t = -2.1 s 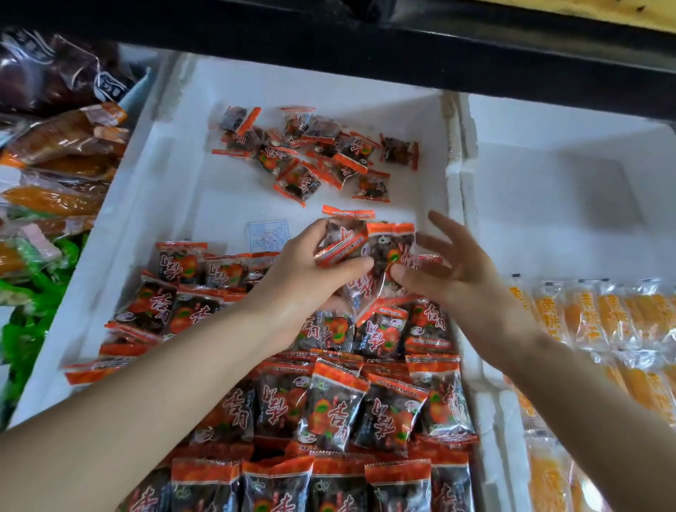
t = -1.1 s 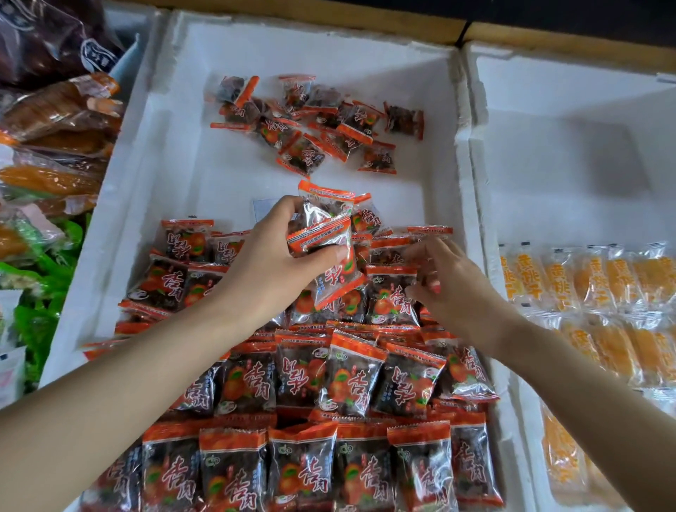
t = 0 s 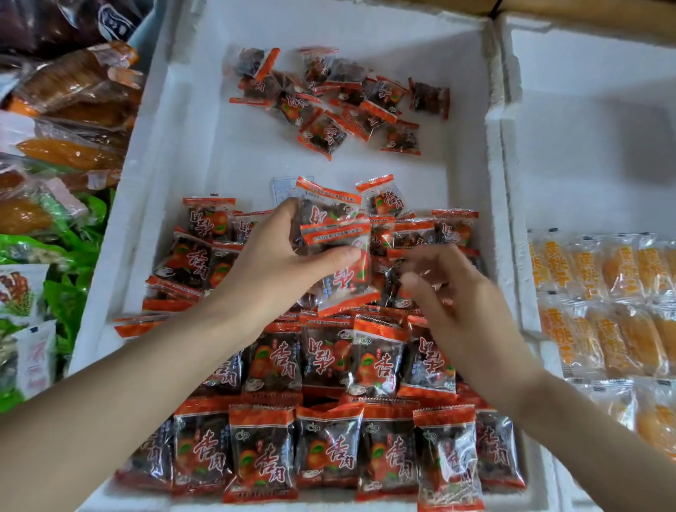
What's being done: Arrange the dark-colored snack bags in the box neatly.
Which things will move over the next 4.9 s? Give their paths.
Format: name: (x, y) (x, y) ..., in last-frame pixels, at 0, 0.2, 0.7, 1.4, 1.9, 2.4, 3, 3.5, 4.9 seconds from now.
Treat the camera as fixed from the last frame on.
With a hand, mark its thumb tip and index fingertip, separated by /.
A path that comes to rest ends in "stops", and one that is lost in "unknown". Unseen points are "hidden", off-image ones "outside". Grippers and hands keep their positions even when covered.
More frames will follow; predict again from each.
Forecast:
dark snack bag with orange ends: (340, 266) (366, 292) (478, 266) (497, 241) (467, 285) hidden hidden (472, 282) (472, 282)
dark snack bag with orange ends: (327, 206) (355, 227) (368, 249) (366, 247) (370, 267) (375, 277) stops
dark snack bag with orange ends: (382, 197) (382, 197) (382, 197) (382, 197) (382, 197) (382, 197) (382, 197) (382, 197) (405, 221)
dark snack bag with orange ends: (323, 134) (323, 134) (323, 134) (323, 134) (323, 134) (323, 134) (323, 134) (323, 134) (360, 180)
left hand: (363, 250)/(348, 215) (380, 251)/(378, 233) (378, 236)/(385, 239) (374, 243)/(376, 229) (380, 273)/(367, 234) (383, 286)/(372, 220) (351, 259)/(349, 218) (326, 155)/(320, 115) (370, 172)/(355, 163)
right hand: (399, 276)/(395, 262) (364, 292)/(365, 259) (483, 266)/(481, 231) (498, 229)/(516, 200) (481, 268)/(467, 233) (404, 273)/(398, 219) (377, 250)/(368, 200) (378, 161)/(392, 113) (403, 201)/(402, 200)

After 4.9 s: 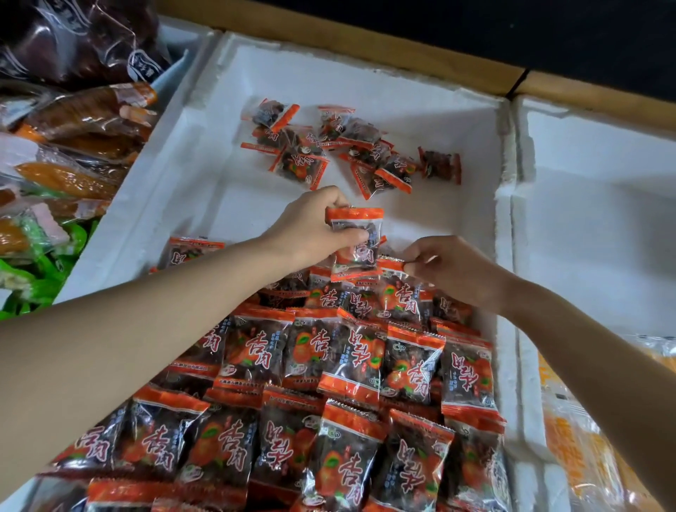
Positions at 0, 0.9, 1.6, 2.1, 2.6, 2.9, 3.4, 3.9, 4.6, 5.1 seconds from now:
dark snack bag with orange ends: (401, 290) (415, 304) (415, 304) (415, 304) (415, 304) (415, 304) (415, 304) hidden hidden hidden
dark snack bag with orange ends: (356, 243) (371, 287) stops
dark snack bag with orange ends: (369, 179) (369, 179) (317, 208) (299, 212) (303, 215) (277, 214) (259, 240) (290, 278) (288, 278) (295, 287)
dark snack bag with orange ends: (396, 172) (396, 172) (382, 181) (372, 187) (322, 187) (299, 229) (322, 275) (328, 283) stops
left hand: (368, 235)/(354, 224) (345, 234)/(341, 208) (319, 200)/(316, 192) (302, 197)/(301, 197) (300, 179)/(316, 191) (289, 210)/(299, 203) (273, 222)/(265, 217) (304, 241)/(294, 248) (285, 232)/(281, 238) (292, 243)/(289, 249)
right hand: (403, 267)/(401, 267) (402, 242)/(404, 216) (339, 177)/(337, 177) (362, 197)/(369, 169) (307, 184)/(296, 184) (291, 226)/(288, 194) (304, 267)/(313, 253) (314, 271)/(321, 262) (314, 276)/(314, 257) (315, 278)/(308, 258)

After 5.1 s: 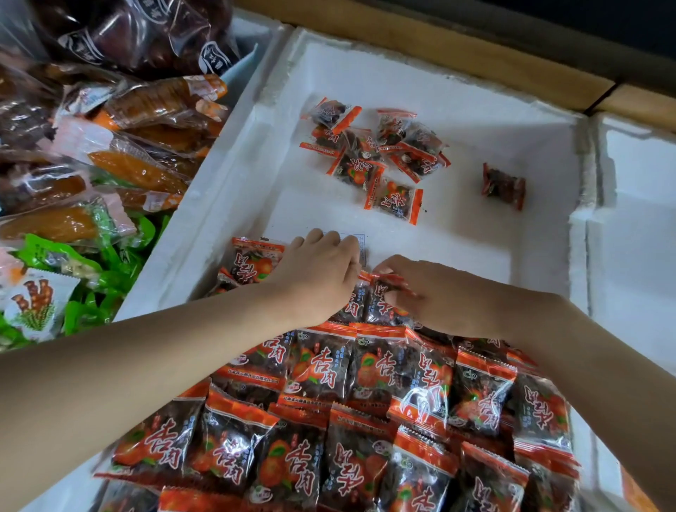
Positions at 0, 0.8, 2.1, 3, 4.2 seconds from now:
dark snack bag with orange ends: (396, 198) (382, 210) (290, 276) (295, 272) (295, 272)
dark snack bag with orange ends: (356, 169) (360, 176) (227, 191) (360, 325) (365, 360)
dark snack bag with orange ends: hidden hidden (348, 150) (348, 150) (364, 150)
left hand: (355, 252)/(348, 257) (363, 177)/(339, 175) (242, 199)/(222, 192) (357, 343)/(358, 259) (383, 176)/(365, 114)
right hand: (378, 292)/(368, 268) (365, 218)/(382, 199) (279, 272)/(274, 255) (363, 313)/(367, 318) (383, 173)/(407, 124)

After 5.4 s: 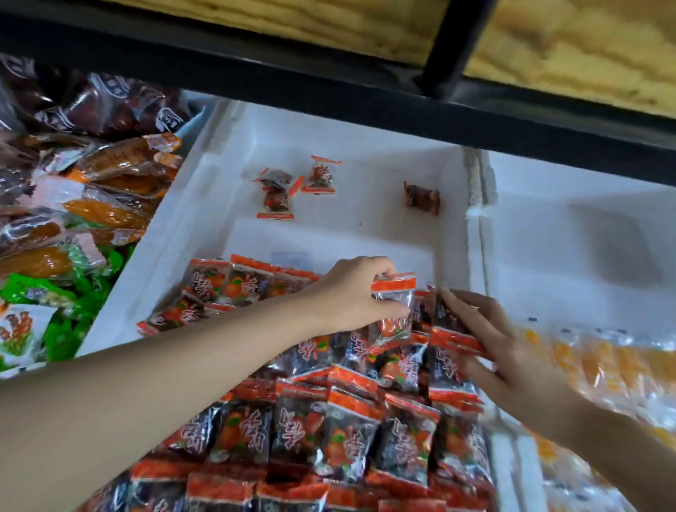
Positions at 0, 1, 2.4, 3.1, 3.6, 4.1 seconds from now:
dark snack bag with orange ends: (393, 308) (384, 342) (369, 287) (379, 299) (359, 304) (245, 312)
dark snack bag with orange ends: (449, 315) (441, 351) (472, 275) (446, 312) (435, 309) (421, 304)
dark snack bag with orange ends: hidden hidden (331, 269) (344, 282) (321, 284) (176, 247)
left hand: (411, 306)/(396, 292) (401, 337)/(399, 305) (385, 276)/(366, 256) (398, 291)/(380, 271) (362, 277)/(351, 274) (166, 224)/(157, 216)
right hand: (450, 355)/(434, 286) (416, 344)/(424, 328) (471, 280)/(469, 256) (444, 287)/(440, 278) (348, 309)/(357, 269) (235, 289)/(238, 292)

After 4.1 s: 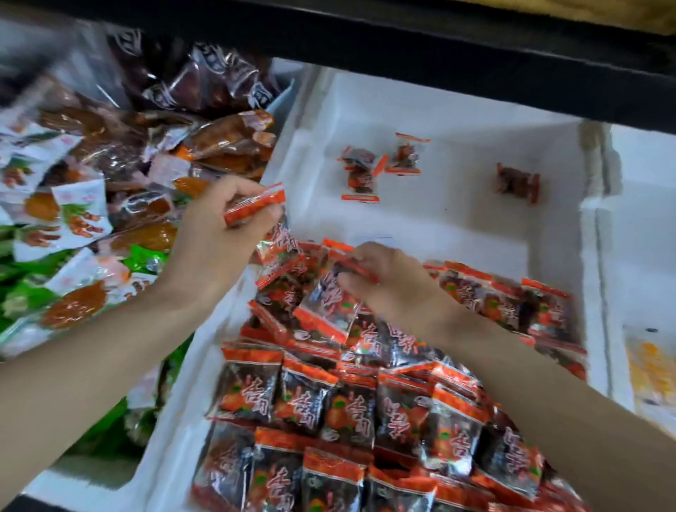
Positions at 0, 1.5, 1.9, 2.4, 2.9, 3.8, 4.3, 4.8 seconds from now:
dark snack bag with orange ends: (336, 296) (318, 326) stops
dark snack bag with orange ends: (269, 227) (372, 277) stops
dark snack bag with orange ends: (407, 154) (407, 154) (407, 154) (402, 203) (414, 204) (352, 182) (327, 194) (397, 191)
dark snack bag with orange ends: (360, 185) (360, 185) (363, 190) (366, 197) (372, 229) (377, 240) (381, 228) (436, 203)
left hand: (277, 207)/(273, 201) (352, 264)/(358, 238) (382, 196)/(374, 147) (370, 170)/(366, 151) (364, 200)/(344, 185) (367, 182)/(353, 168) (344, 191)/(325, 179) (438, 187)/(429, 193)
right hand: (335, 275)/(338, 278) (383, 236)/(387, 213) (398, 186)/(408, 140) (387, 205)/(387, 191) (402, 194)/(409, 197) (386, 197)/(397, 185) (389, 228)/(396, 222) (449, 206)/(451, 212)

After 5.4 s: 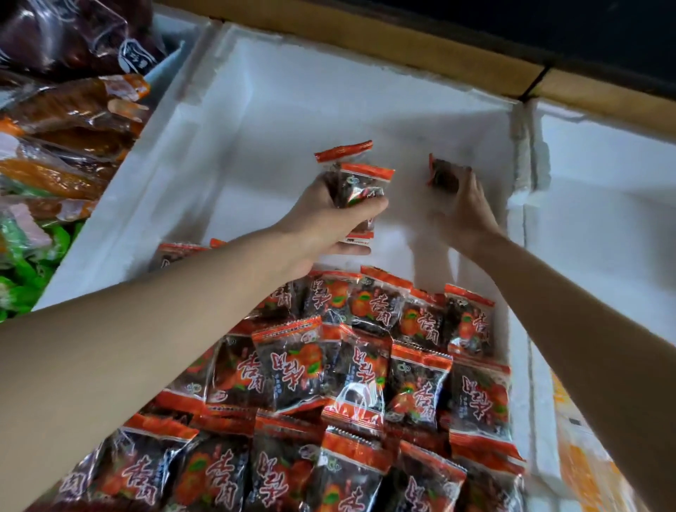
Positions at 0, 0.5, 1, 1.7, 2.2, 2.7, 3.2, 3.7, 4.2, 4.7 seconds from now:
dark snack bag with orange ends: (340, 162) (313, 147) (210, 132) outside outside outside outside outside outside outside
dark snack bag with orange ends: (361, 201) (331, 185) (238, 189) outside outside outside outside (32, 395) (167, 427) (196, 478)
dark snack bag with orange ends: (445, 175) (388, 198) (367, 185) (183, 256) (172, 262) (122, 266) stops
left hand: (388, 201)/(372, 182) (362, 188)/(345, 169) (268, 197)/(257, 154) (38, 246)/(35, 189) (54, 257)/(48, 202) (48, 281)/(55, 218) (97, 342)/(114, 266) outside/(182, 275) (30, 307)/(80, 297) (13, 330)/(59, 305)
right hand: (431, 213)/(448, 170) (378, 204)/(401, 175) (344, 190)/(363, 174) (173, 228)/(176, 220) (159, 242)/(160, 232) (125, 305)/(106, 272) (49, 338)/(56, 264) (100, 333)/(118, 299) (204, 385)/(226, 366) (220, 438)/(244, 393)

